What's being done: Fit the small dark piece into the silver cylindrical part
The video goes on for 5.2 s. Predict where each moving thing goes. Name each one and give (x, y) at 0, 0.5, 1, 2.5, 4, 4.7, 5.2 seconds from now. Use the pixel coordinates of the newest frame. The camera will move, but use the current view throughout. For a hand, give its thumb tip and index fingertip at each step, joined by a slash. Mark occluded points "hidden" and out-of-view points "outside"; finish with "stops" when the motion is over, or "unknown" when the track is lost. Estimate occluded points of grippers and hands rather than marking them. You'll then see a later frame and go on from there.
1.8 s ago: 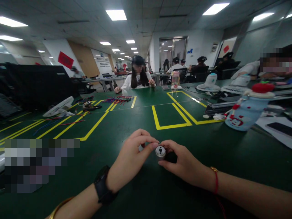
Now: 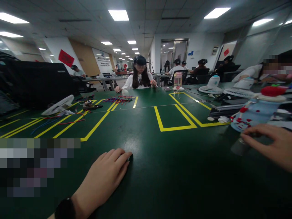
silver cylindrical part: (240, 147) (240, 147) hidden (196, 148) (235, 140) (234, 139) (162, 158)
small dark ring piece: (160, 164) (160, 164) (160, 164) (160, 164) hidden hidden (162, 155)
left hand: (128, 163)/(133, 156) (128, 164)/(133, 157) (127, 162)/(133, 154) (138, 161)/(144, 156) (120, 161)/(121, 159) (120, 162)/(121, 159) (121, 162)/(123, 158)

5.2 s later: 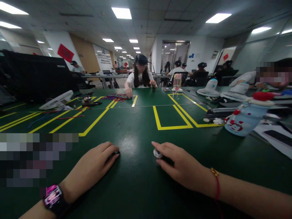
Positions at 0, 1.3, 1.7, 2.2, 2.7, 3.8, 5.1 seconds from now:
silver cylindrical part: (158, 154) (233, 141) (232, 143) (232, 143) (232, 143) (161, 152) (213, 141)
small dark ring piece: (158, 152) (156, 160) stops
left hand: (119, 156)/(121, 153) (115, 152)/(117, 150) (116, 154)/(118, 152) (117, 155)/(120, 153) (117, 155)/(121, 152) (161, 149)/(163, 148) (135, 146)/(138, 149)
right hand: (162, 162)/(153, 142) (228, 143)/(234, 131) (158, 162)/(153, 160) (236, 136)/(235, 135) (239, 135)/(238, 136) (162, 163)/(160, 149) (220, 140)/(220, 135)

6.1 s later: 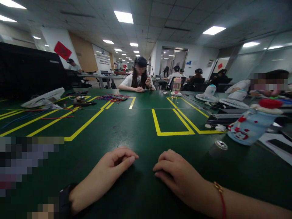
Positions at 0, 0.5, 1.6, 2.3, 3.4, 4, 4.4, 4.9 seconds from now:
silver cylindrical part: (219, 149) (219, 149) hidden (157, 162) (170, 164) (170, 169) (170, 168) (184, 154)
left hand: (136, 157)/(139, 161) (135, 155)/(138, 159) (136, 157)/(139, 161) (158, 166)/(163, 168) (152, 166)/(154, 156) (165, 148)/(172, 148) (150, 166)/(158, 168) (150, 168)/(156, 159)
right hand: (162, 176)/(155, 169) (229, 142)/(229, 142) unknown

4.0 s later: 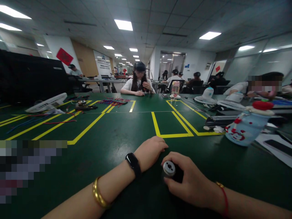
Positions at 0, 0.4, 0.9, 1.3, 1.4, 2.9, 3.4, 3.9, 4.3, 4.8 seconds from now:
silver cylindrical part: (169, 170) (168, 169) (182, 155) (231, 150) (231, 150) (230, 151) (174, 164) (159, 164) (166, 165) (228, 152)
left hand: (164, 149)/(171, 149) (150, 167)/(157, 169) (150, 168)/(155, 160) (137, 153)/(139, 153) (134, 153)/(137, 154) (134, 156)/(136, 156) (136, 157)/(138, 158) (159, 158)/(162, 159) (155, 173)/(159, 170) (119, 155)/(123, 152)
right hand: (170, 180)/(166, 172) (170, 179)/(165, 171) (182, 159)/(179, 150) (226, 148)/(230, 141) (221, 149)/(227, 138) (234, 143)/(235, 143) (179, 164)/(169, 145) (156, 179)/(157, 162) (167, 177)/(162, 160) (221, 154)/(224, 144)

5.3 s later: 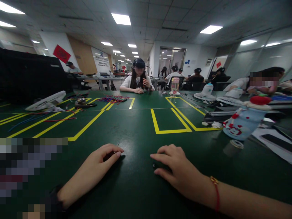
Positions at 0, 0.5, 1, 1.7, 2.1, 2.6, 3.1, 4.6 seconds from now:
silver cylindrical part: (233, 148) (233, 148) (233, 148) (206, 146) (160, 159) (168, 159) (219, 142) (233, 146)
small dark ring piece: (154, 165) hidden hidden hidden (160, 156) (158, 162) (156, 169) hidden
left hand: (122, 153)/(124, 152) (121, 151)/(123, 153) (120, 152)/(123, 153) (121, 153)/(123, 154) (135, 160)/(139, 156) (157, 162)/(160, 160) (122, 155)/(127, 151) (122, 159)/(124, 158)
right hand: (161, 169)/(155, 161) (234, 135)/(232, 137) (237, 138)/(238, 142) (210, 148)/(205, 135) (160, 172)/(157, 149) (168, 172)/(163, 157) (215, 145)/(215, 135) (239, 138)/(236, 141)

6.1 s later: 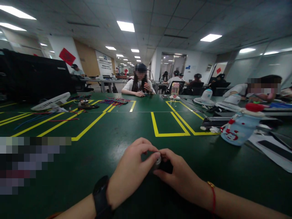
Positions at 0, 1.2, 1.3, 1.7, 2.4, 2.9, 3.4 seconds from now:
silver cylindrical part: (158, 160) (219, 151) (219, 151) (219, 151) (219, 151) (175, 158) (161, 162)
left hand: (158, 154)/(161, 157) (122, 156)/(125, 155) (122, 157)/(125, 156) (124, 156)/(126, 157) (124, 158)/(125, 157) (124, 156)/(126, 158) (160, 156)/(164, 159)
right hand: (159, 173)/(156, 157) (157, 172)/(151, 166) (156, 168)/(153, 170) (225, 139)/(223, 142) (224, 144)/(219, 139) (178, 162)/(174, 146) (159, 176)/(156, 157)

